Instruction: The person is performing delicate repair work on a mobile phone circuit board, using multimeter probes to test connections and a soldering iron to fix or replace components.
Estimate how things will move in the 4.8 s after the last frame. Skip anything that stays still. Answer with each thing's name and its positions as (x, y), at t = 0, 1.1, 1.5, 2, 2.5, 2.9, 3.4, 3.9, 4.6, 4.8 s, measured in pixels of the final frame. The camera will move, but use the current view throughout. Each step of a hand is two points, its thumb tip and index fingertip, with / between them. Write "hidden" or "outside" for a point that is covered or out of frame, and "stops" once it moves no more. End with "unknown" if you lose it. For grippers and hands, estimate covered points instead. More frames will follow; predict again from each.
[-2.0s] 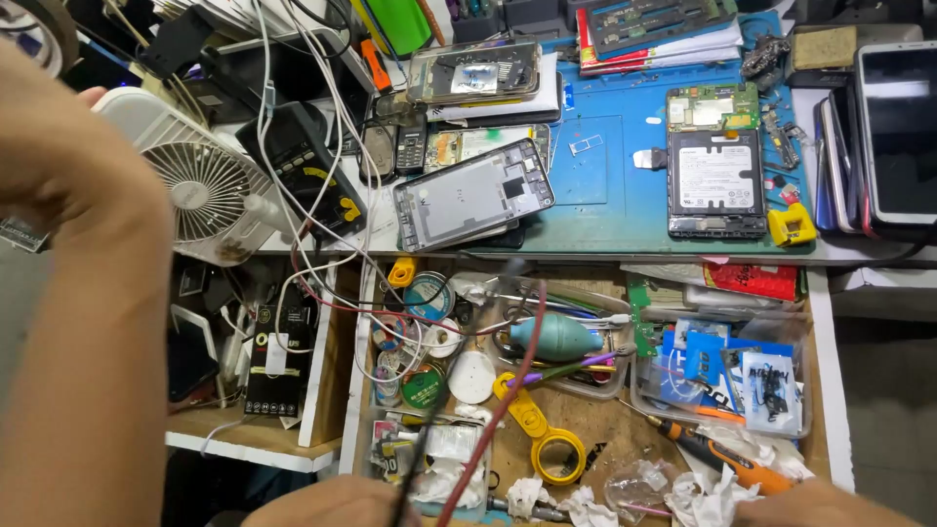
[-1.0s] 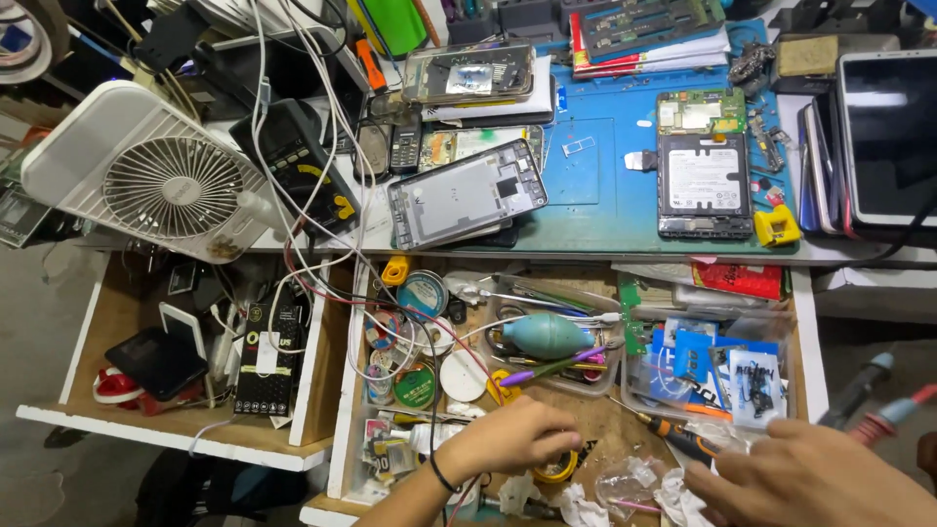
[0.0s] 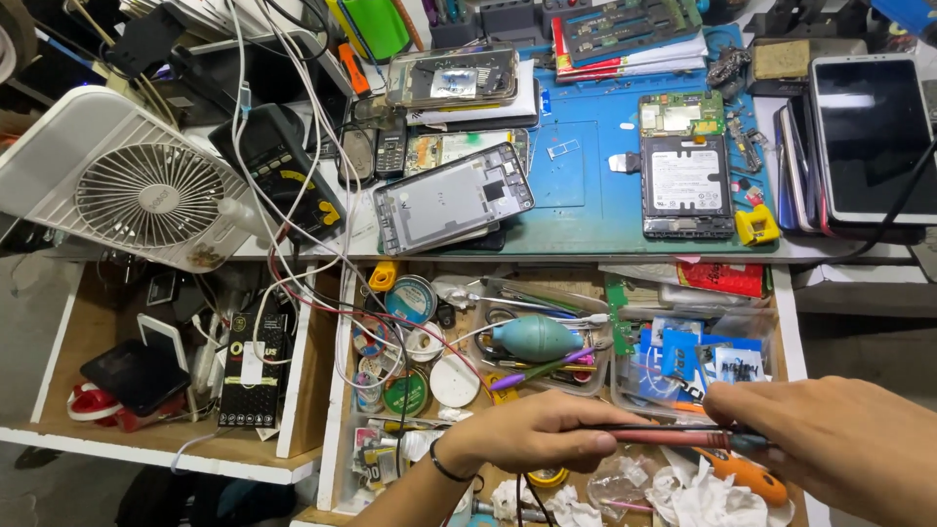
red multimeter probe: (676, 438) (559, 374) (516, 350) (445, 315) (473, 300) (536, 309) (523, 309) (494, 296) (481, 253) (473, 260)
black multimeter probe: (676, 426) (630, 430) (500, 338) (429, 312) (454, 299) (524, 321) (514, 318) (485, 309) (487, 263) (479, 266)
small green circuit board: (619, 316) (619, 316) (619, 316) (619, 315) (623, 322) (616, 335) (620, 279) (622, 226) (606, 211) (599, 211)
white USB charging cable: (561, 319) (561, 319) (561, 319) (561, 319) (563, 316) (571, 319) (567, 301) (572, 283) (547, 248) (544, 249)
left hand: (610, 444)/(651, 433) (647, 453)/(650, 434) (504, 383)/(510, 396) (442, 350)/(452, 367) (470, 330)/(476, 346) (526, 339)/(529, 327) (522, 334)/(530, 339) (521, 334)/(508, 330) (494, 289)/(486, 292) (492, 290)/(484, 290)
right hand: (753, 458)/(738, 438) (676, 444)/(668, 426) (679, 319)/(640, 308) (632, 317)/(627, 316) (634, 308)/(622, 304) (624, 321)/(608, 310) (634, 297)/(621, 291) (633, 244)/(620, 248) (615, 240)/(623, 233) (610, 239)/(617, 227)

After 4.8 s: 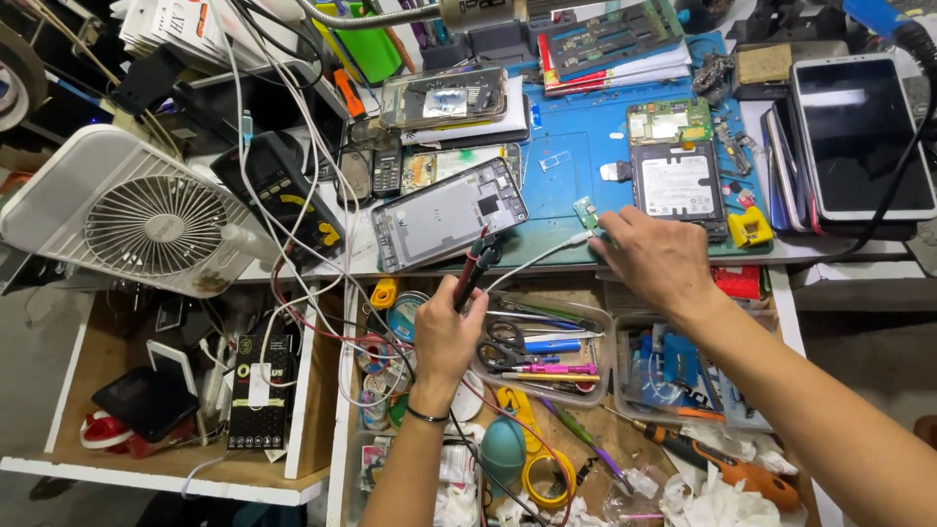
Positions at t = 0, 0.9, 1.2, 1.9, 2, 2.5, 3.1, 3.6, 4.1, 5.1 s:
red multimeter probe: (468, 272) (461, 273) (460, 271) (565, 353) (563, 345) (557, 335) (510, 281) (513, 278) (511, 276) (502, 284)
black multimeter probe: (474, 278) (468, 279) (466, 280) (568, 374) (563, 356) (554, 348) (506, 296) stops
small green circuit board: (590, 218) (581, 219) (578, 217) (579, 220) (578, 219) (581, 221) (585, 230) (586, 230) (578, 224) (568, 220)
left hand: (488, 300)/(480, 302) (475, 301)/(469, 304) (476, 300)/(469, 303) (557, 377)/(549, 361) (557, 377)/(550, 356) (552, 372)/(543, 350) (504, 313)/(502, 282) (506, 309)/(507, 294) stops
right hand: (603, 245)/(609, 233) (598, 246)/(589, 238) (592, 248)/(578, 229) (599, 262)/(582, 240) (606, 264)/(592, 242) (602, 266)/(597, 254) (595, 269)/(593, 263) (607, 266)/(599, 262) (612, 255)/(601, 254) (595, 256)/(575, 242)

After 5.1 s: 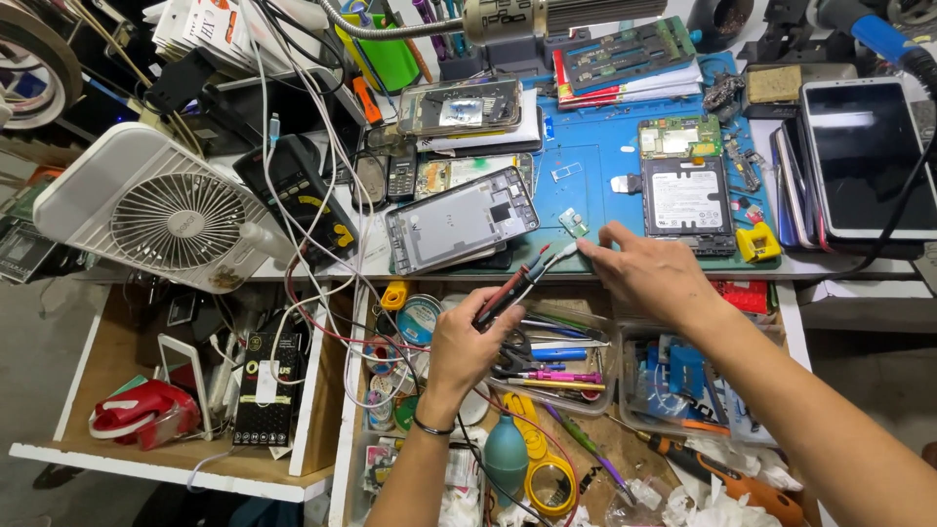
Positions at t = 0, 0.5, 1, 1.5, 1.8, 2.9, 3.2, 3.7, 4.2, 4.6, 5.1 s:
red multimeter probe: (511, 287) (528, 290) (526, 296) (546, 303) (558, 331) (629, 370) (610, 399) (626, 370) (652, 364) (644, 362) (644, 362)
black multimeter probe: (514, 299) (533, 299) (532, 304) (549, 310) (568, 345) (743, 376) (714, 380) (728, 376) (751, 360) stops
white USB charging cable: (556, 258) (555, 259) (551, 264) (538, 274) stops
left hand: (518, 312)/(513, 298) (524, 322)/(526, 304) (522, 322)/(525, 310) (538, 329)/(542, 320) (560, 341)/(573, 332) (602, 380)/(622, 360) (613, 376)/(626, 366) (623, 388)/(636, 374) (316, 262)/(316, 246) (298, 235)/(285, 232) (261, 210)/(270, 230)
right hand: (603, 263)/(583, 249) (593, 273)/(583, 249) (585, 287)/(582, 240) (605, 302)/(570, 283) (588, 294)/(540, 281) (666, 336)/(627, 343) (642, 352)/(606, 363) (656, 345)/(628, 346) (696, 319)/(668, 327) stops

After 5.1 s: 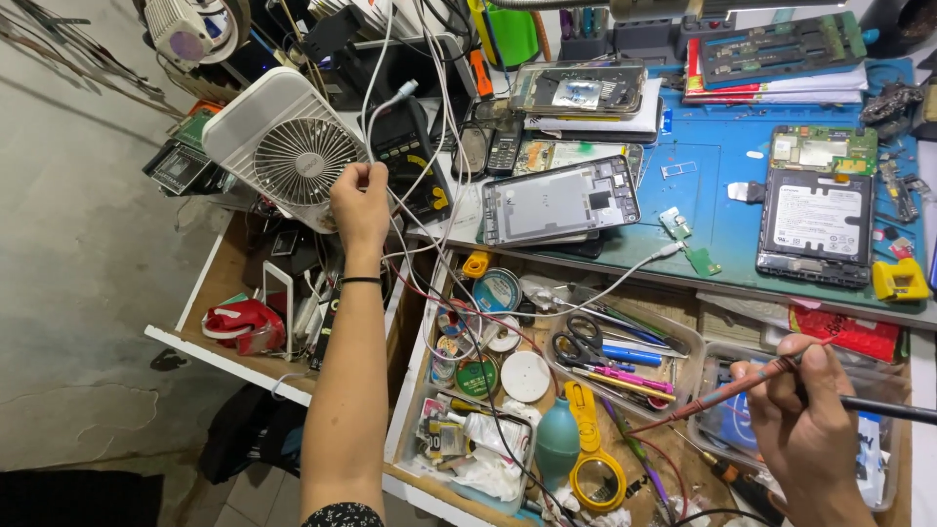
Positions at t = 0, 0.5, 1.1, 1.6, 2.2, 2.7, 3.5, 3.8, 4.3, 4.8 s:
white cable with blue plug: (384, 107) (433, 150) (500, 162) (395, 296) hidden hidden hidden hidden hidden hidden
left hand: (379, 166)/(383, 186) (388, 176)/(397, 189) (454, 177)/(468, 144) (348, 313)/(366, 344) (401, 227)/(404, 215) (408, 169)/(397, 208) (405, 182)/(395, 173) (401, 184)/(395, 183) (401, 189)/(402, 179) (381, 177)/(386, 199)
right hand: (814, 350)/(780, 352) (808, 349)/(775, 349) (806, 351)/(775, 349) (823, 359)/(789, 357) (827, 354)/(791, 352) stops

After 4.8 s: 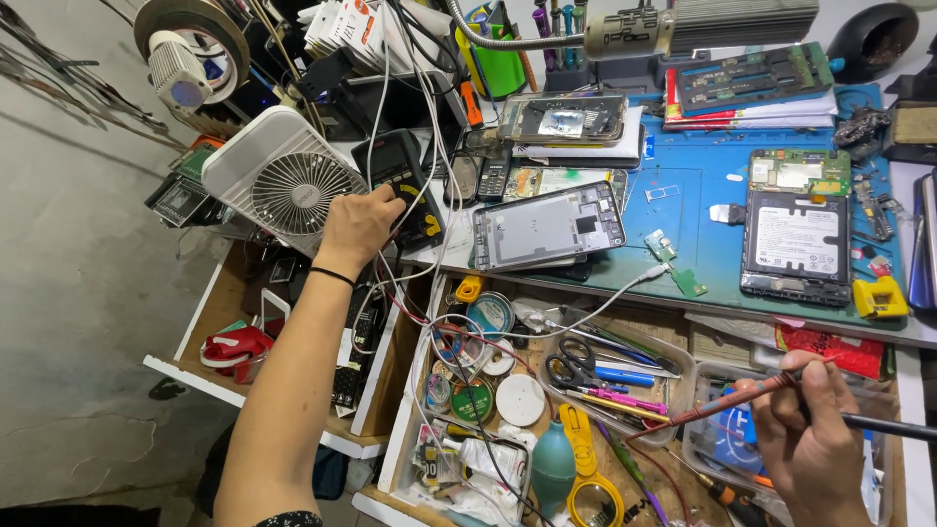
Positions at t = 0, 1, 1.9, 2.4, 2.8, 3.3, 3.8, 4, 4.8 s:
left hand: (375, 200)/(381, 220) (382, 199)/(386, 196) (397, 207)/(387, 203) (376, 189)/(367, 204) (328, 173)/(354, 161) (331, 166)/(353, 157) (450, 206)/(412, 167) (425, 236)/(395, 200) (390, 243)/(378, 229)

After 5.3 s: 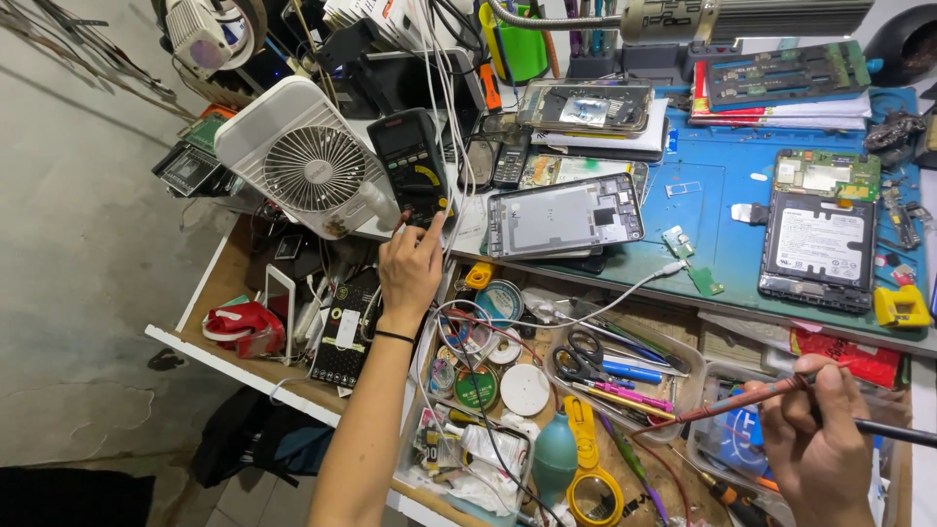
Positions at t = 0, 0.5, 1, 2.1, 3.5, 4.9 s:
left hand: (437, 243)/(441, 212) (431, 231)/(437, 211) (441, 202)/(396, 176) (399, 185)/(422, 185) (456, 195)/(394, 162) (457, 197)/(400, 164)

